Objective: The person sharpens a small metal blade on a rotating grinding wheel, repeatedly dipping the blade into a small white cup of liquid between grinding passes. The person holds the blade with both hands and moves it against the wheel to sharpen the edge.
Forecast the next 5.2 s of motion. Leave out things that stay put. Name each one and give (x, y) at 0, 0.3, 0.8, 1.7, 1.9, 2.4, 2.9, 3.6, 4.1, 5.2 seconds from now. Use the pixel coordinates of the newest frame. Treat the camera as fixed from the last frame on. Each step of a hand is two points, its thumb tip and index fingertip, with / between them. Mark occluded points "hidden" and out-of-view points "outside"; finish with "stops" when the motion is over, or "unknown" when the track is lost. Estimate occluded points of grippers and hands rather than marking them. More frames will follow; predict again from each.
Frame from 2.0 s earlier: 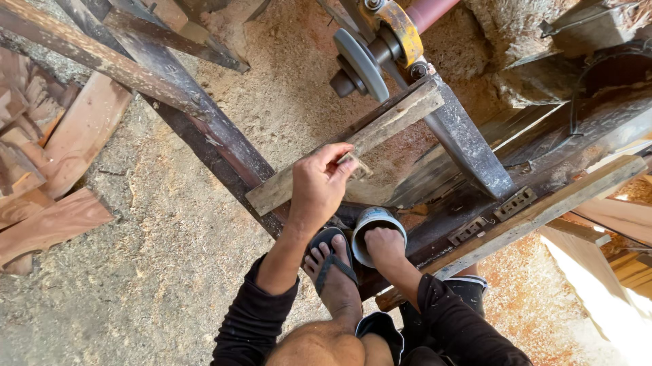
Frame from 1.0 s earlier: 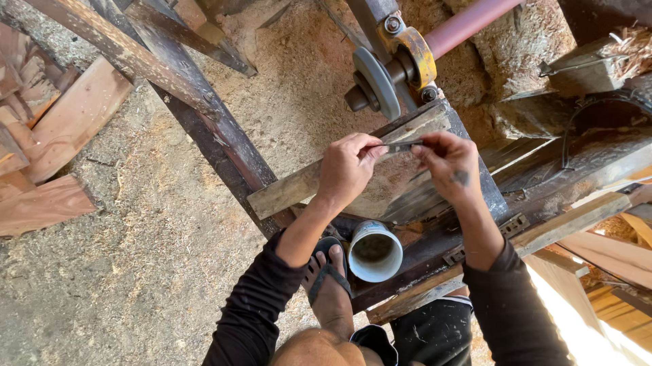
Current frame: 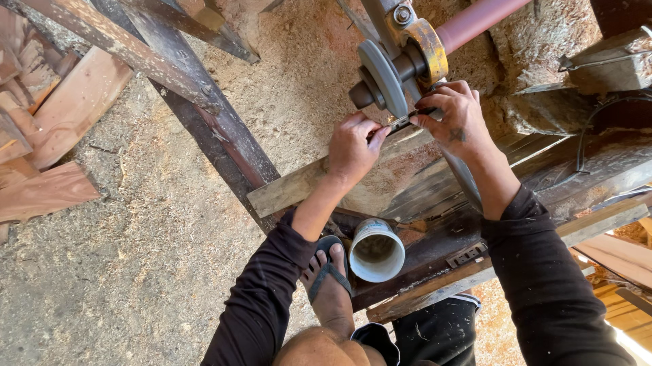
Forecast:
small slotted metal blade: (402, 122) (405, 120) (409, 117) (404, 120) (408, 118) (429, 191) (447, 253) (435, 254) (434, 253) (429, 232)
left hand: (390, 126)/(383, 129) (391, 125)/(380, 122) (379, 130)/(371, 132) (390, 129)/(380, 129) (383, 131)/(373, 134) (376, 173)/(370, 177) (380, 263)/(381, 263) (380, 253)/(379, 254) (379, 253)/(378, 253) (413, 228)/(390, 228)
right hand: (412, 122)/(418, 106) (414, 119)/(423, 107) (428, 112)/(435, 98) (412, 120)/(421, 104) (436, 114)/(443, 99) (495, 183)/(505, 164) (454, 261)/(453, 254) (439, 261)/(438, 254) (437, 263)/(439, 249) (438, 240)/(438, 230)

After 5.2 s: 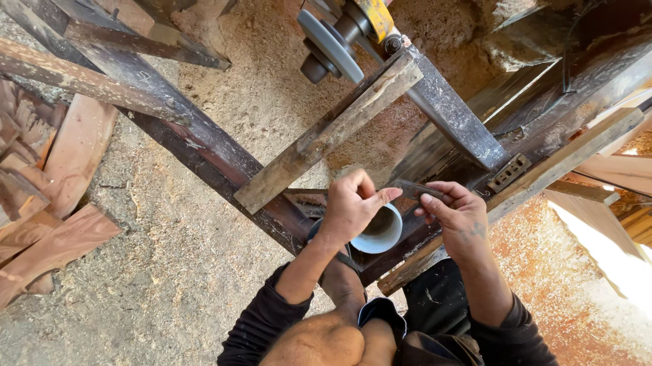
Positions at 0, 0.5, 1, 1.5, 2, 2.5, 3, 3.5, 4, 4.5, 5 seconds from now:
small slotted metal blade: (418, 191) (404, 200) (406, 204) (405, 202) (404, 202) (404, 185) (398, 176) (398, 177) (396, 181) (385, 183) hidden
left hand: (396, 190)/(375, 195) (390, 203)/(393, 193) (398, 219)/(392, 202) (398, 218)/(389, 199) (397, 214)/(388, 197) (389, 195)/(386, 182) (398, 199)/(398, 170) (384, 184)/(376, 179) (383, 180)/(360, 193) (381, 199)/(364, 186) (364, 206)/(361, 199)
right hand: (427, 197)/(427, 187) (420, 205)/(422, 191) (421, 210)/(425, 197) (418, 209)/(422, 195) (417, 209)/(421, 196) (417, 190)/(417, 182) (420, 177)/(418, 171) (417, 182)/(417, 171) (412, 182)/(409, 171) (406, 180)/(404, 171) outside/(634, 152)

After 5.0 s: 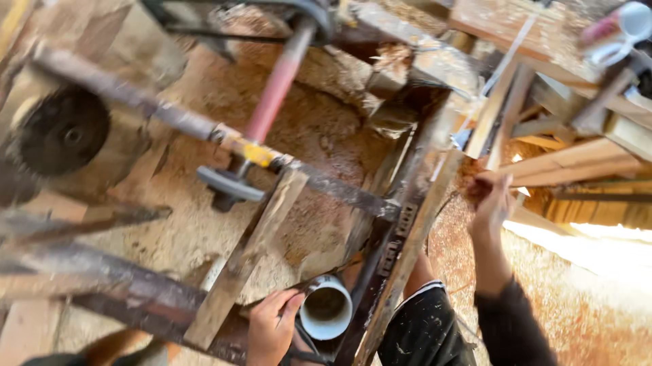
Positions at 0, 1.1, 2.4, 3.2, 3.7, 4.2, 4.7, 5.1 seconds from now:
small slotted metal blade: hidden (298, 298) (318, 290) (338, 276) (358, 250) (343, 275) (342, 277) (346, 271)
left hand: (301, 297)/(297, 292) (305, 299)/(299, 294) (324, 294)/(318, 290) (325, 293)/(322, 277) (290, 248)/(268, 223) (333, 290)/(331, 289) (327, 287)/(327, 284) (315, 272)/(316, 283)
right hand: (512, 170)/(476, 174) (490, 161)/(476, 176) (423, 178)/(425, 167) (351, 273)/(347, 266) (366, 249)/(365, 243) (354, 277)/(350, 274) (358, 281)/(354, 273) (361, 269)/(360, 260)

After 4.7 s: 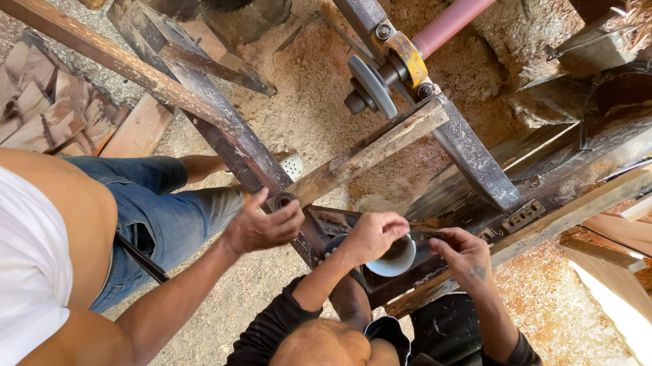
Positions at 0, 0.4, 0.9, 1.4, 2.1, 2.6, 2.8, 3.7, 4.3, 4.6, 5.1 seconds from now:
small slotted metal blade: (423, 231) (427, 227) (440, 226) (441, 224) (445, 224) (446, 224) (444, 223) (443, 215) (442, 218) (447, 225) (427, 235)
left hand: (406, 231)/(406, 228) (404, 212)/(398, 222) (419, 231)/(402, 235) (418, 228)/(409, 230) (416, 232)/(405, 232) (414, 228)/(405, 229) (409, 221)/(402, 225) (306, 83)/(262, 56) (297, 50)/(263, 31) (405, 202)/(395, 204) (418, 243)/(416, 232)
right hand: (434, 242)/(433, 233) (444, 234)/(447, 225) (447, 229)/(450, 222) (445, 227)/(449, 222) (448, 227)/(452, 222) (448, 227)/(453, 221) (448, 228)/(453, 222) (450, 221)/(456, 218) (450, 224)/(455, 218) (448, 229)/(451, 222) (438, 242)/(437, 231)

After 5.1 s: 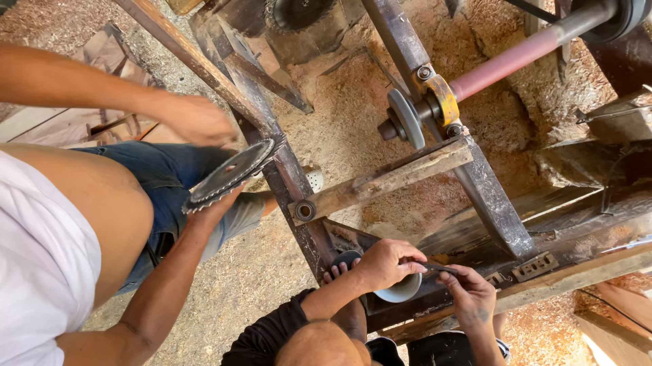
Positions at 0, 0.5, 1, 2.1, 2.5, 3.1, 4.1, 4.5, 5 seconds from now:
small slotted metal blade: (436, 267) (436, 258) stops
left hand: (426, 271)/(425, 260) (413, 253)/(411, 247) (409, 246)/(407, 242) (399, 272)/(398, 275) (401, 273)/(401, 274) (397, 275)/(396, 277) (396, 280)/(396, 279) (396, 283)/(394, 281) (396, 286)/(396, 283)
right hand: (445, 277)/(446, 266) (452, 268)/(458, 257) (448, 266)/(455, 258) (455, 261)/(461, 255) stops

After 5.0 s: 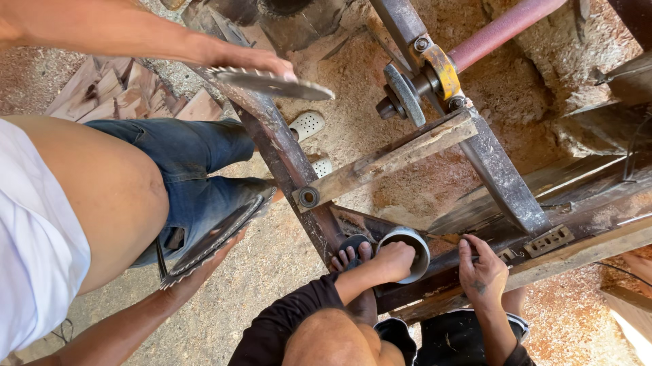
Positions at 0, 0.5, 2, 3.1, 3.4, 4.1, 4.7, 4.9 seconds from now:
small slotted metal blade: (448, 237) (449, 239) (419, 230) (409, 214) (426, 230) (426, 233) (422, 229) (418, 231)
left hand: (405, 268)/(406, 265) (415, 258)/(414, 258) (405, 228)/(405, 227) (402, 218)/(404, 214) (417, 233)/(413, 229) (412, 222)/(412, 222) (403, 233)/(405, 222) (401, 235)/(402, 228)
right hand: (462, 241)/(467, 235) (461, 242)/(467, 236) (426, 254)/(427, 244) (413, 255)/(417, 244) (438, 236)/(437, 230) (451, 238)/(442, 236) (442, 238)/(441, 230) (435, 239)/(434, 232)

